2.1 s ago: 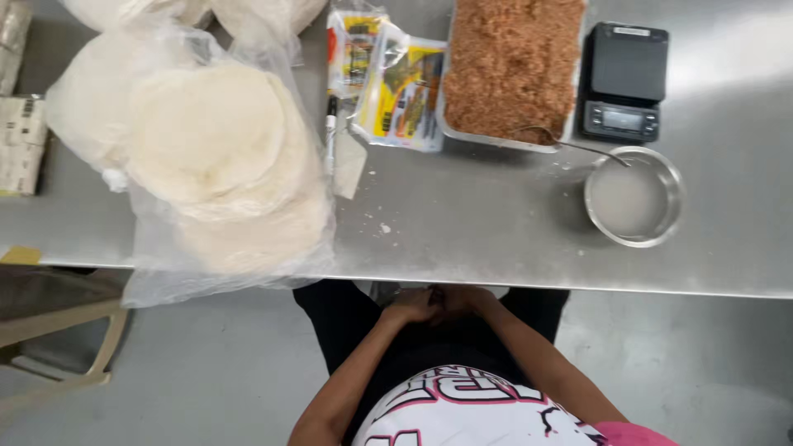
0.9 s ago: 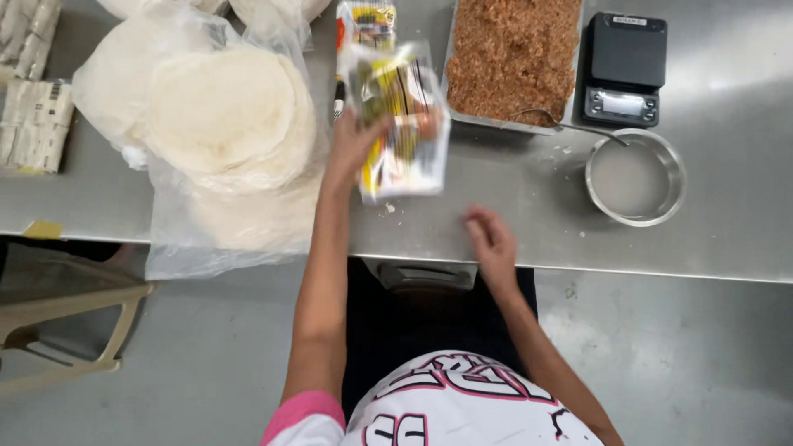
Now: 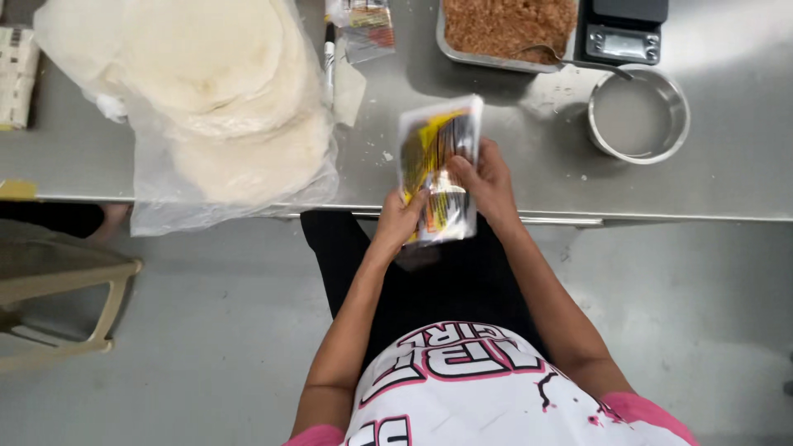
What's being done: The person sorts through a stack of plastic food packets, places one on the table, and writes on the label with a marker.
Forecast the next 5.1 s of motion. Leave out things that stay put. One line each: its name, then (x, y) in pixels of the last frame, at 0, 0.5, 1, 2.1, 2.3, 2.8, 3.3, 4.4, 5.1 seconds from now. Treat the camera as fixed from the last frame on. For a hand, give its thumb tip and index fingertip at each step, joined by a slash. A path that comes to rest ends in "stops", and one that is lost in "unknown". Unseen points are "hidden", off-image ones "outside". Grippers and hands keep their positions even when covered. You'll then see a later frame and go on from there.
stack of yellow printed plastic packets: (440, 170) (376, 201) (291, 257) (169, 370) (113, 396) outside outside outside outside
small pile of yellow printed plastic packets: hidden hidden (342, 272) outside stops
left hand: (426, 187)/(429, 194) (359, 240)/(360, 243) (273, 317)/(270, 310) (136, 442)/(141, 437) outside outside outside outside outside
right hand: (457, 154)/(462, 148) (428, 199)/(423, 211) (355, 254)/(376, 240) (161, 415)/(166, 410) (179, 395)/(187, 390) outside outside outside outside

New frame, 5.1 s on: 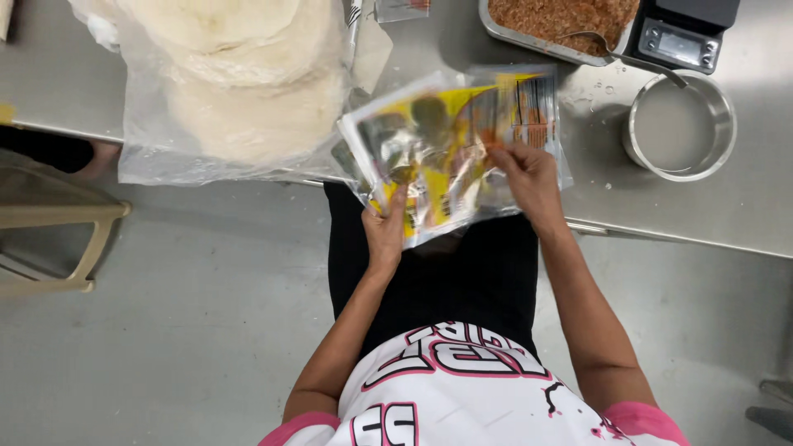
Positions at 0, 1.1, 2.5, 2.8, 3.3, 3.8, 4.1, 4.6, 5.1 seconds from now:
stack of yellow printed plastic packets: (403, 161) (379, 166) (412, 188) (416, 184) (406, 3) (421, 19) stops
small pile of yellow printed plastic packets: (527, 124) (527, 124) (527, 124) (527, 124) (527, 124) (478, 145) (476, 169) (479, 132) (480, 141)
yellow printed plastic packet: hidden (375, 158) (470, 130) (470, 130) (470, 130) (475, 145) (473, 173) (480, 130) (481, 141)
white marker with black stripes: (354, 19) (354, 19) (354, 19) (354, 19) (354, 19) (354, 19) (354, 19) (354, 19) (405, 93)
black marker cap: hidden hidden (346, 11) (346, 11) (346, 11) (346, 11) (346, 11) (346, 11) (375, 75)
left hand: (403, 190)/(402, 189) (382, 200)/(375, 198) (408, 206)/(409, 213) (395, 206)/(401, 207) outside (475, 119)/(463, 86) (475, 138)/(474, 125) (438, 131)/(429, 119) (354, 35)/outside
right hand: (486, 147)/(485, 155) (421, 163)/(437, 161) (441, 187)/(438, 180) (414, 188)/(420, 193) (495, 158)/(490, 154) (488, 172)/(511, 148) (488, 176)/(533, 144) (515, 147)/(516, 143) (529, 163)/(553, 138)

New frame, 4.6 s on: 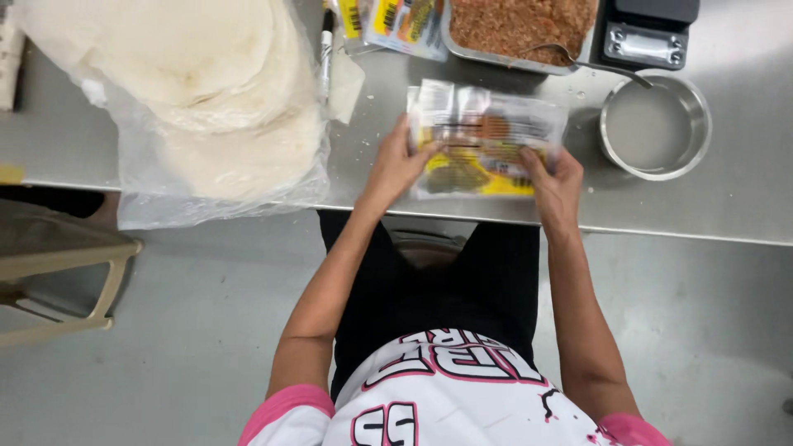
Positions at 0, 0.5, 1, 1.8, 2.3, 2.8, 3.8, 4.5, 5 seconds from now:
yellow printed plastic packet: (483, 140) (486, 149) (486, 149) (486, 149) (485, 156) stops
white marker with black stripes: (326, 57) (389, 118) (468, 194) (608, 173) (539, 166) (504, 169) (496, 179) (553, 180) (551, 182)
black marker cap: (328, 21) (365, 89) (419, 192) (387, 114) (371, 75) stops
left hand: (440, 144)/(428, 132) (340, 46)/(319, 3) (457, 200)/(448, 188) (437, 93)/(424, 71) (468, 153)/(468, 132) (465, 157)/(466, 135) (465, 158)/(464, 136) (488, 174)/(492, 149) (489, 171)/(491, 148)
right hand: (522, 151)/(524, 145) (540, 168)/(564, 139) (494, 159)/(448, 152) (716, 139)/(608, 155) (504, 151)/(518, 165) (471, 155)/(480, 166) (458, 168)/(468, 180) (523, 162)/(530, 176) (519, 163)/(527, 177)

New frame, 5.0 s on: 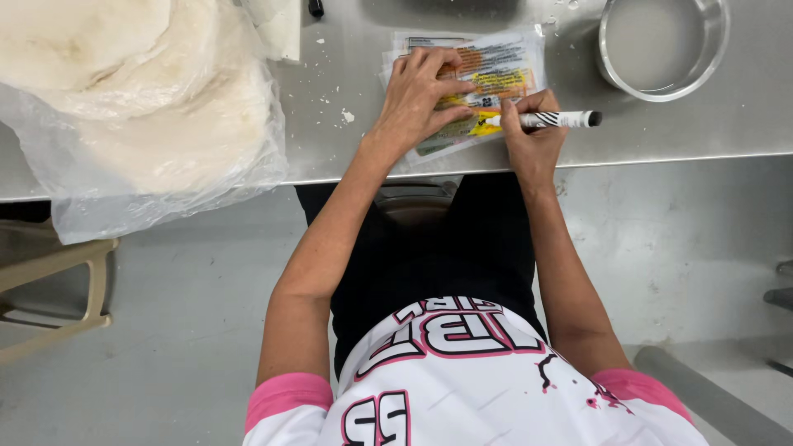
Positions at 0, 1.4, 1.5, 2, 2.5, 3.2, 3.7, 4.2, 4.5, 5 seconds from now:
yellow printed plastic packet: (471, 98) (309, 43) (301, 49) (306, 70) stops
yellow printed plastic packet: hidden (450, 98) (450, 98) (450, 98) (450, 98) (450, 98) (450, 98) (450, 98) (450, 98) (464, 105)
white marker with black stripes: (545, 119) (520, 102) (501, 105) (472, 112) (489, 111) (475, 124) (523, 114) (525, 115) (529, 115) (619, 108)
left hand: (473, 115)/(473, 87) (319, 41)/(313, 31) (348, 58)/(339, 47) (416, 114)/(410, 90) (416, 112)/(410, 91) (417, 114)/(411, 90) (454, 119)/(453, 97) (453, 117)/(452, 98) (452, 118)/(452, 95) (450, 98)/(449, 89)
right hand: (508, 100)/(518, 116) (477, 91)/(487, 102) (455, 97)/(468, 106) (431, 107)/(445, 119) (448, 104)/(462, 116) (435, 120)/(444, 128) (484, 100)/(498, 115) (487, 100)/(500, 115) (491, 100)/(501, 115) (595, 82)/(595, 107)

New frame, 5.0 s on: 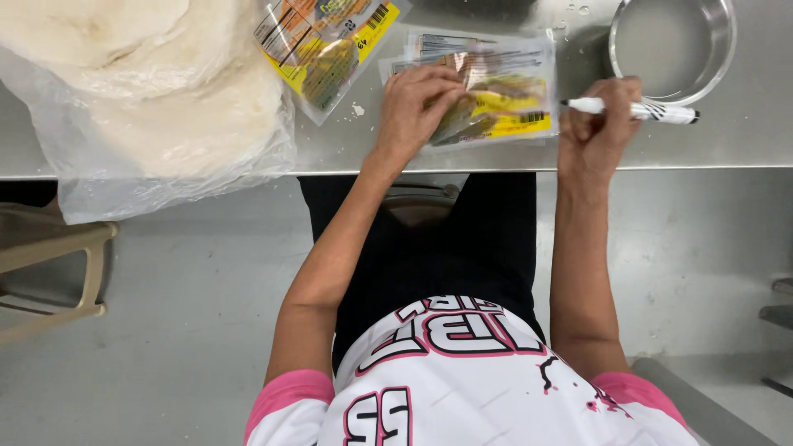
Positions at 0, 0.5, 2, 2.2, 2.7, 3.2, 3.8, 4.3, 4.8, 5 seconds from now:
yellow printed plastic packet: (477, 102) (348, 41) (342, 47) (342, 47) (342, 47) (342, 47) (342, 47) (342, 47) (342, 47) hidden
yellow printed plastic packet: hidden (477, 88) (477, 88) (477, 88) (477, 88) (477, 88) (477, 88) (477, 88) (448, 39) (349, 40)
white marker with black stripes: (629, 110) (511, 111) (507, 128) (492, 133) (561, 124) (553, 130) (549, 129) (552, 127) (628, 119) (527, 106)
left hand: (462, 96)/(461, 87) (352, 25)/(347, 15) (426, 115)/(426, 99) (426, 116)/(425, 100) (460, 105)/(459, 96) (475, 118)/(476, 103) (474, 117)/(476, 104) (476, 116)/(478, 106) (428, 50)/(436, 37) (345, 26)/(347, 20)
right hand: (607, 83)/(606, 109) (474, 98)/(486, 112) (466, 117)/(477, 129) (452, 122)/(468, 135) (524, 103)/(534, 120) (519, 109)/(526, 125) (514, 106)/(524, 124) (517, 108)/(526, 122) (604, 87)/(603, 110) (489, 90)/(498, 105)

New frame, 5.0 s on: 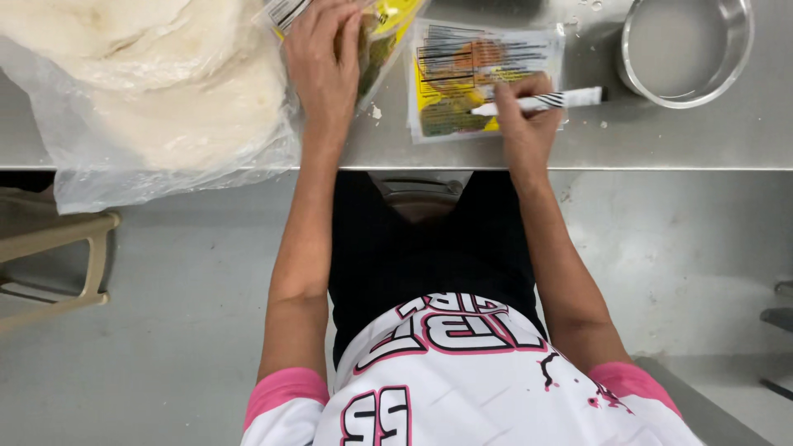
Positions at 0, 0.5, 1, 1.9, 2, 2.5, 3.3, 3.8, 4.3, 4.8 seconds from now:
yellow printed plastic packet: (359, 31) (342, 37) (342, 37) (342, 37) (342, 37) (342, 37) (342, 37) (342, 37) (342, 37) hidden
yellow printed plastic packet: (484, 82) (484, 82) (484, 82) (484, 82) (484, 82) (484, 82) (484, 82) (484, 82) (409, 24) (348, 39)
white marker with black stripes: (540, 102) (506, 104) (524, 105) (477, 124) (499, 115) (556, 117) (557, 118) (613, 120) (579, 102) (510, 96)
left hand: (356, 17)/(358, 10) (428, 115)/(427, 100) (426, 112)/(426, 100) (426, 114)/(425, 101) (425, 113)/(425, 99) (483, 110)/(484, 95) (480, 111)/(481, 97) (481, 107)/(478, 102) (410, 36)/(424, 26) (428, 96)/(431, 90)
right hand: (501, 85)/(511, 100) (470, 89)/(481, 105) (487, 88)/(498, 104) (439, 114)/(454, 125) (459, 104)/(470, 115) (524, 95)/(532, 113) (524, 93)/(534, 110) (585, 88)/(587, 114) (542, 75)/(556, 102) (473, 81)/(485, 97)

